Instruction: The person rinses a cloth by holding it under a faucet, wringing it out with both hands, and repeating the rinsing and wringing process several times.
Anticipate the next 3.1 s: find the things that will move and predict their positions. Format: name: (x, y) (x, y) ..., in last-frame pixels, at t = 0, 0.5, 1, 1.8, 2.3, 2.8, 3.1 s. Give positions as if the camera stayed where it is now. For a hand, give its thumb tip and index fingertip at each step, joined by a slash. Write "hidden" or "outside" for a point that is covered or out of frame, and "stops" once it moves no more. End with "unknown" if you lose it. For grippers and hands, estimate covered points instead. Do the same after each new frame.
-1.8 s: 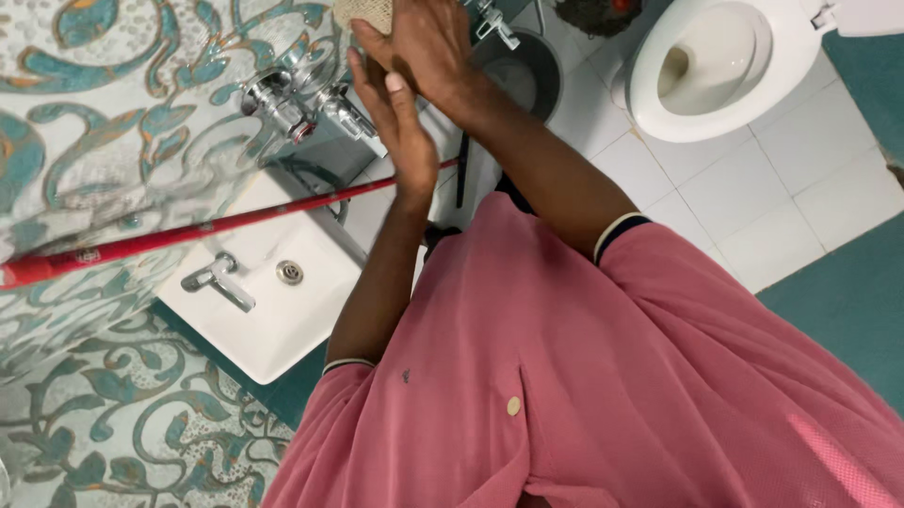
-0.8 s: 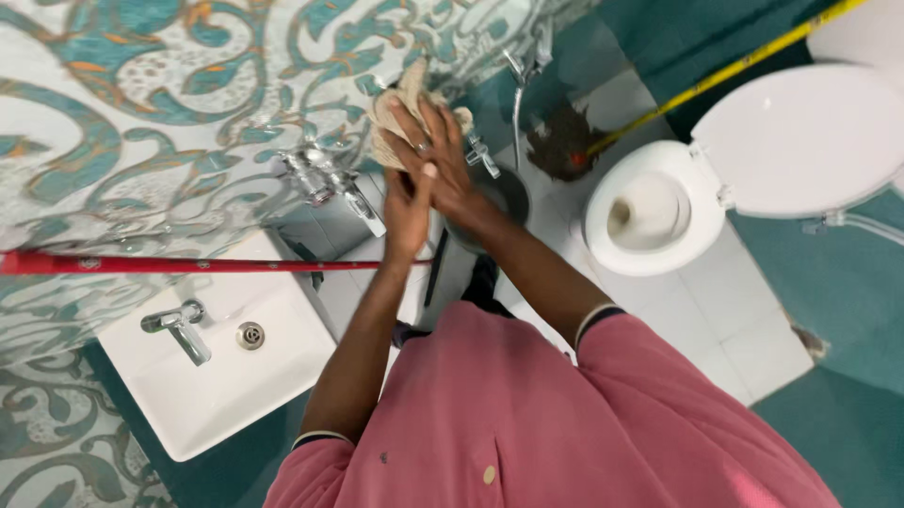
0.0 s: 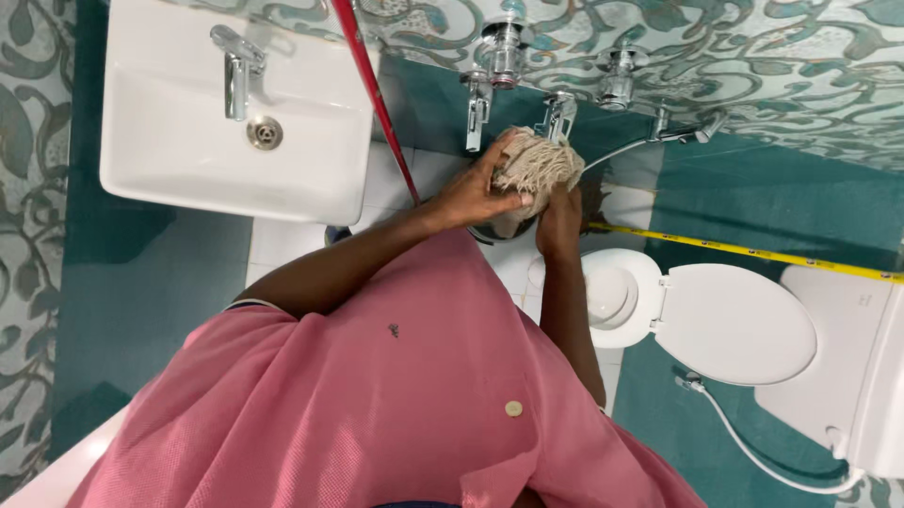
beige woven cloth: (537, 169) (517, 176) (433, 168) (322, 119) (278, 100) (296, 93) (273, 106)
left hand: (520, 193)/(505, 130) (468, 194)/(467, 165) (369, 169)/(371, 142) (256, 118)/(257, 124) (296, 123)/(287, 104) (299, 108)/(285, 78) (290, 127)/(288, 118)
right hand: (557, 172)/(548, 161) (563, 158)/(506, 143) (476, 160)/(454, 138) (371, 108)/(379, 98) (291, 120)/(279, 99) (316, 96)/(307, 73) (292, 120)/(281, 96)

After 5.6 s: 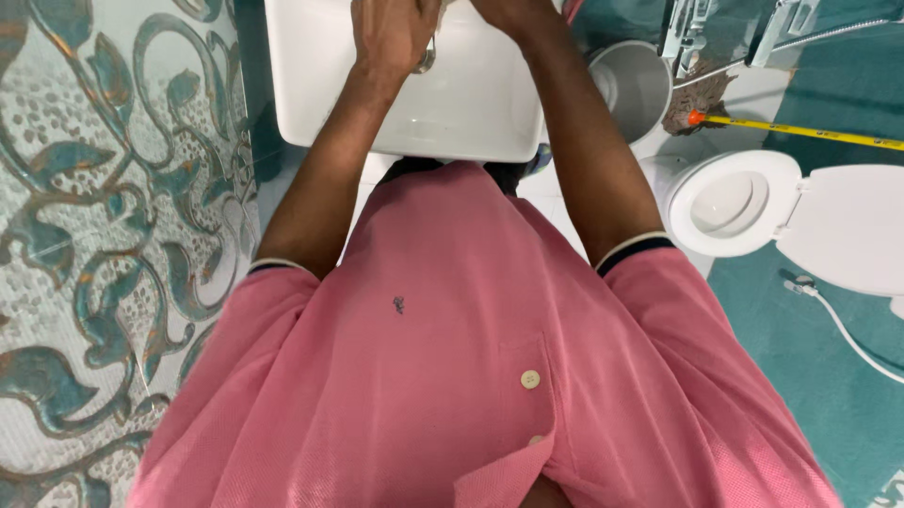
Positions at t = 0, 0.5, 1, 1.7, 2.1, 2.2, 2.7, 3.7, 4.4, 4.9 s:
beige woven cloth: hidden (518, 76) (394, 29) (433, 35) (448, 30) (449, 25) (435, 31) (487, 123) (607, 64) (542, 36)

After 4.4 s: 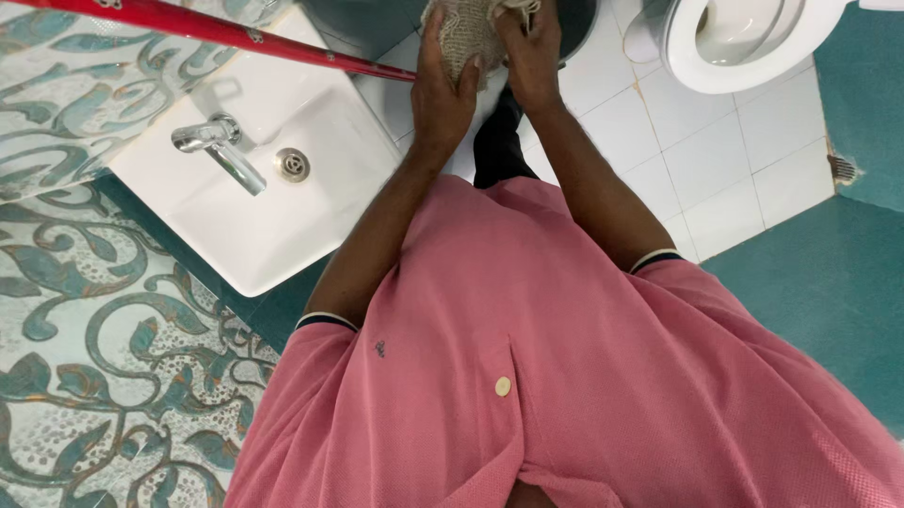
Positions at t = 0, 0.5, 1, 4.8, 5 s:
beige woven cloth: (473, 34) (425, 36) (422, 41) (525, 72) (548, 136)
left hand: (471, 58)/(433, 12) (420, 34)/(396, 10) (407, 28)/(395, 20) (511, 92)/(508, 59) (533, 163)/(530, 138)
right hand: (504, 13)/(505, 7) (444, 7)/outside (447, 9)/(447, 7) (535, 46)/(535, 61) (556, 113)/(551, 123)

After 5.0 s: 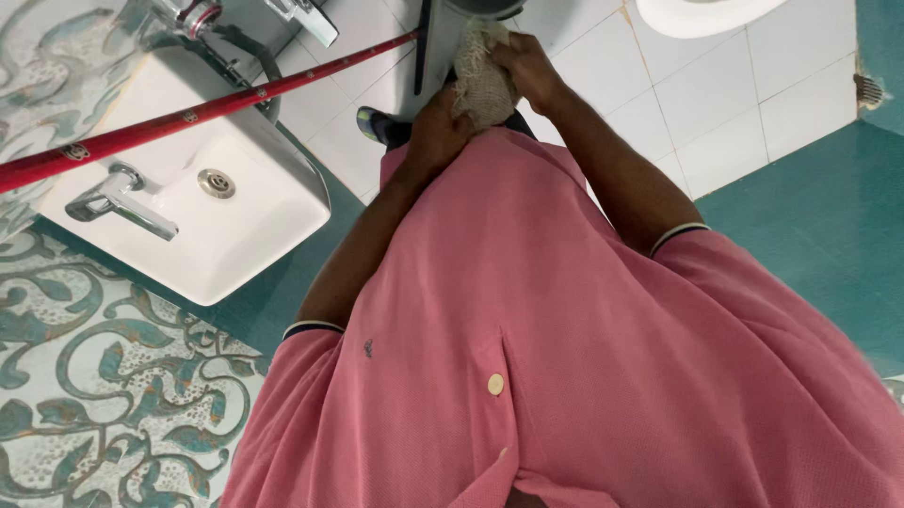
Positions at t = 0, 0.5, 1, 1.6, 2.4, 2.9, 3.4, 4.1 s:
beige woven cloth: (483, 78) (518, 58) (518, 95) (534, 15) outside outside outside outside
left hand: (469, 113)/(462, 83) (501, 90)/(493, 53) (485, 128)/(481, 102) (478, 56)/(465, 29) outside outside outside outside
right hand: (488, 49)/(486, 62) (546, 18)/(546, 13) (571, 54)/(566, 42) outside outside outside outside outside

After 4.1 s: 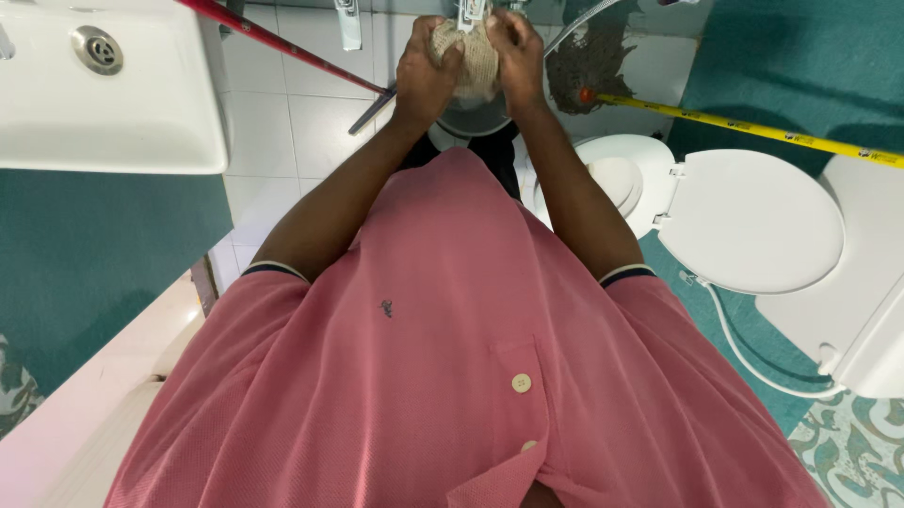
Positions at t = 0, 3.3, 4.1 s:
beige woven cloth: (469, 59) hidden (544, 11)

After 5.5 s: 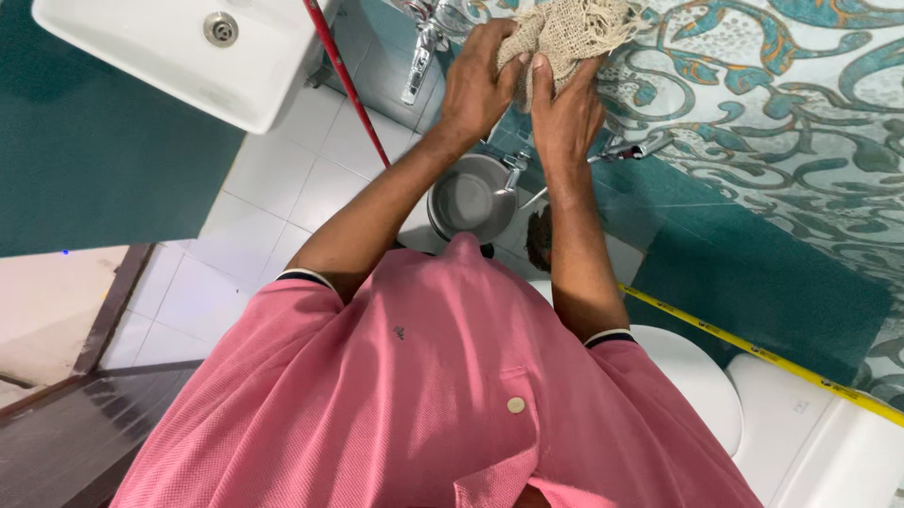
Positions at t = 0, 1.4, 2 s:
beige woven cloth: (568, 34) (389, 31) (406, 94)
left hand: (518, 58)/(508, 31) (377, 31)/(391, 31) (373, 81)/(369, 64)
right hand: (539, 64)/(578, 50) (385, 37)/(420, 43) (414, 93)/(426, 107)

